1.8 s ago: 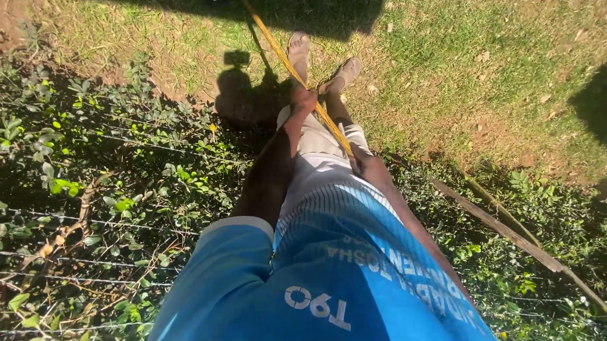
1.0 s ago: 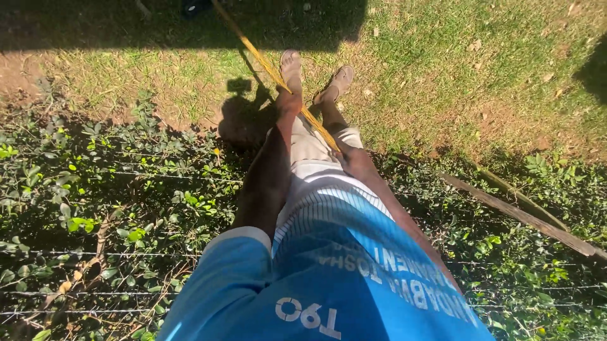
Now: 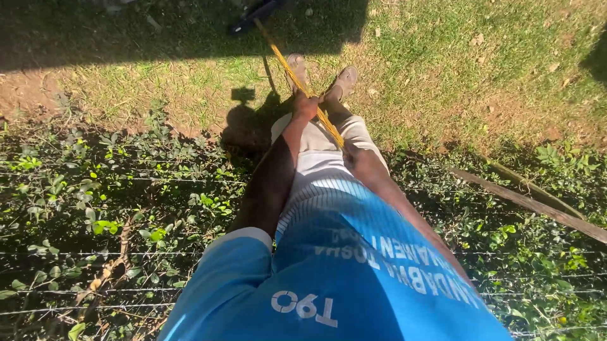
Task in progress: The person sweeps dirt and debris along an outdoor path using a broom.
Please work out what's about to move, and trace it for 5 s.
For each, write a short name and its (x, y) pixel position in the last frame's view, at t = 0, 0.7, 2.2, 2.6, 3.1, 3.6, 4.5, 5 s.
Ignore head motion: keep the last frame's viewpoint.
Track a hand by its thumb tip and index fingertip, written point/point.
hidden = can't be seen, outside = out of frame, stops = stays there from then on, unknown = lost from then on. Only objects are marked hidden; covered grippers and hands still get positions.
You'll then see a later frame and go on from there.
broom with yellow handle and black head: (292, 75) (287, 69) (343, 52) (378, 26) (389, 1) outside outside outside
left hand: (317, 99)/(301, 92) (312, 93)/(309, 97) (368, 71)/(365, 71) (397, 56)/(369, 43) (397, 38)/(390, 44) (391, 11)/(385, 12) outside outside
right hand: (349, 163)/(346, 149) (339, 147)/(338, 135) (425, 123)/(422, 118) (455, 102)/(451, 98) (463, 81)/(462, 69) (477, 50)/(475, 33) outside outside

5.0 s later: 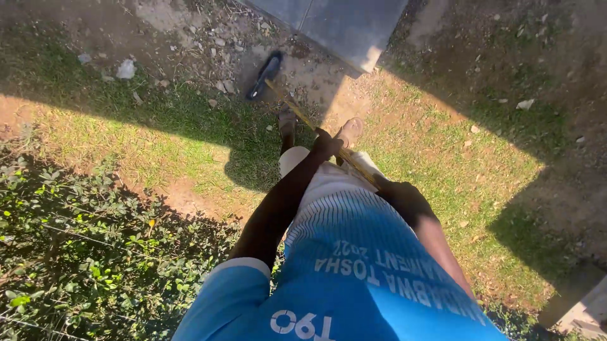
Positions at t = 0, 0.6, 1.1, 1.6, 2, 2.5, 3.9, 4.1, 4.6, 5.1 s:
broom with yellow handle and black head: (309, 123) (336, 95) (348, 95) (323, 70) (267, 49) (224, 35) (256, 70) (269, 74) (255, 74) (252, 79)
left hand: (337, 131)/(319, 123) (359, 108)/(330, 95) (365, 89)/(360, 97) (342, 86)/(337, 94) (302, 72)/(284, 71) (271, 50)/(246, 55) (285, 84)/(279, 85) (303, 95)/(299, 87) (287, 84)/(287, 94) (293, 97)/(276, 92)
right hand: (374, 177)/(376, 193) (408, 151)/(406, 152) (442, 146)/(434, 130) (408, 143)/(400, 130) (364, 125)/(361, 131) (328, 115)/(334, 114) (330, 113)/(332, 108) (335, 132)/(340, 127) (336, 129)/(340, 124) (334, 141)/(338, 141)

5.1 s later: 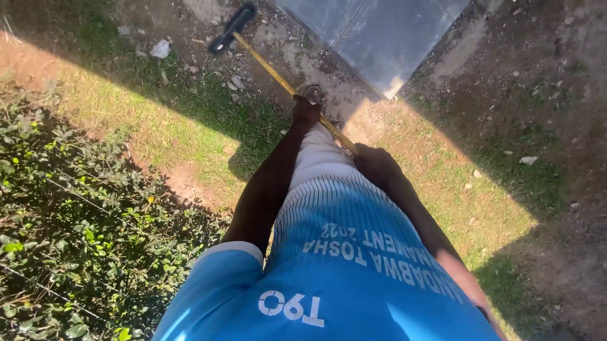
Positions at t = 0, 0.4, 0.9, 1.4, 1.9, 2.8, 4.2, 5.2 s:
broom with yellow handle and black head: (287, 88) (283, 84) (246, 44) (267, 31) (259, 29) (237, 16) (250, 40) (230, 38)
left hand: (318, 113)/(303, 105) (319, 108)/(313, 112) (284, 81)/(284, 81) (307, 75)/(289, 85) (289, 79)/(294, 76) (271, 53)/(268, 51) (293, 77)/(283, 92) (270, 66)/(264, 72)
right hand: (354, 159)/(357, 160) (347, 149)/(350, 149) (299, 116)/(300, 113) (284, 94)/(289, 104) (280, 86)/(287, 91) (272, 92)/(272, 92) (281, 93)/(291, 96) (269, 76)/(274, 86)

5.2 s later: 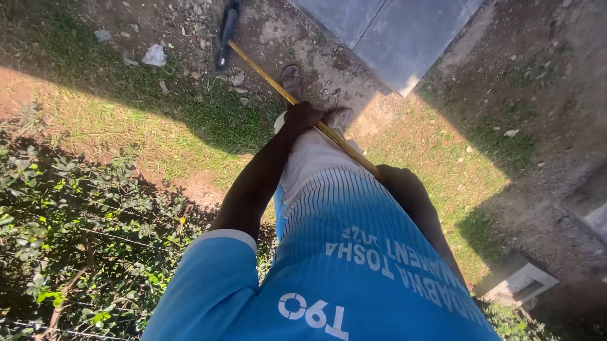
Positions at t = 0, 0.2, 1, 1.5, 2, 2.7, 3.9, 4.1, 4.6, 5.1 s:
broom with yellow handle and black head: (290, 99) (282, 96) (304, 81) (292, 86) (287, 72) (288, 67) (292, 84) (302, 63) (302, 83) (286, 116)
left hand: (319, 109)/(309, 112) (309, 108)/(304, 110) (330, 89)/(324, 88) (318, 94)/(315, 92) (307, 82)/(306, 81) (319, 83)/(318, 79) (323, 73)/(318, 77) (341, 92)/(337, 94) (320, 71)/(322, 74) (309, 100)/(302, 87)
right hand: (366, 170)/(367, 174) (357, 162)/(359, 162) (380, 169)/(386, 166) (368, 179)/(359, 176) (364, 165)/(361, 167) (356, 137)/(357, 141) (379, 145)/(375, 131) (407, 150)/(406, 140) (426, 126)/(413, 110) (340, 129)/(343, 135)

